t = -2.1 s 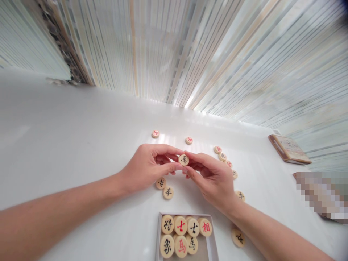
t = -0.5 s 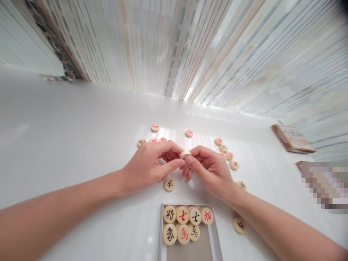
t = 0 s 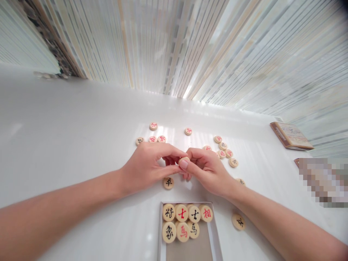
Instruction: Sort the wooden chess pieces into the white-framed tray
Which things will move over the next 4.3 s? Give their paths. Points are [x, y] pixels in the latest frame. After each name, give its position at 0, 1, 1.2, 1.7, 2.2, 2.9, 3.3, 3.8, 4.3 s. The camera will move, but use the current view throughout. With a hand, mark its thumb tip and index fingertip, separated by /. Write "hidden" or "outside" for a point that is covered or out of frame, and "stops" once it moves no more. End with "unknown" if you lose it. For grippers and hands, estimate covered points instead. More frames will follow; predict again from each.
round wooden chess piece with black horse character: [184, 162] [184, 161] [185, 163] [184, 162] [183, 153] [181, 161] [209, 181] [203, 241] [197, 232]
left hand: [186, 167]/[189, 164] [184, 168]/[194, 160] [185, 167]/[194, 163] [186, 169]/[194, 165] [185, 156]/[183, 160] [183, 156]/[181, 167] [183, 152]/[184, 162] [185, 155]/[183, 163] [185, 158]/[184, 165]
right hand: [178, 166]/[186, 175] [175, 172]/[184, 173] [174, 170]/[185, 174] [183, 160]/[187, 175] [183, 161]/[183, 154] [182, 166]/[183, 164] [209, 189]/[213, 183] [208, 252]/[206, 239] [202, 243]/[201, 235]

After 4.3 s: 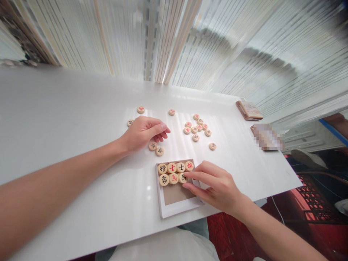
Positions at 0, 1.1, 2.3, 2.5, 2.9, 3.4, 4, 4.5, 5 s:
left hand: [169, 127]/[169, 135] [150, 115]/[156, 124] [151, 116]/[156, 124] [149, 114]/[153, 123] [139, 71]/[144, 84] [135, 89]/[135, 93] [135, 115]/[133, 108] [136, 112]/[132, 108] [138, 110]/[134, 108]
right hand: [187, 183]/[185, 177] [177, 106]/[179, 111] [178, 110]/[180, 116] [182, 111]/[182, 116] [195, 104]/[190, 110] [196, 107]/[190, 112] [190, 118]/[189, 116] [196, 105]/[193, 107] [200, 115]/[203, 115]

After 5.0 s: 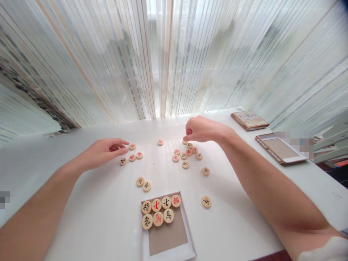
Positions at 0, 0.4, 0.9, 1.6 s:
right hand: [186, 141]/[191, 140] [184, 153]/[184, 151] [185, 154]/[180, 154] [176, 161]/[175, 160]

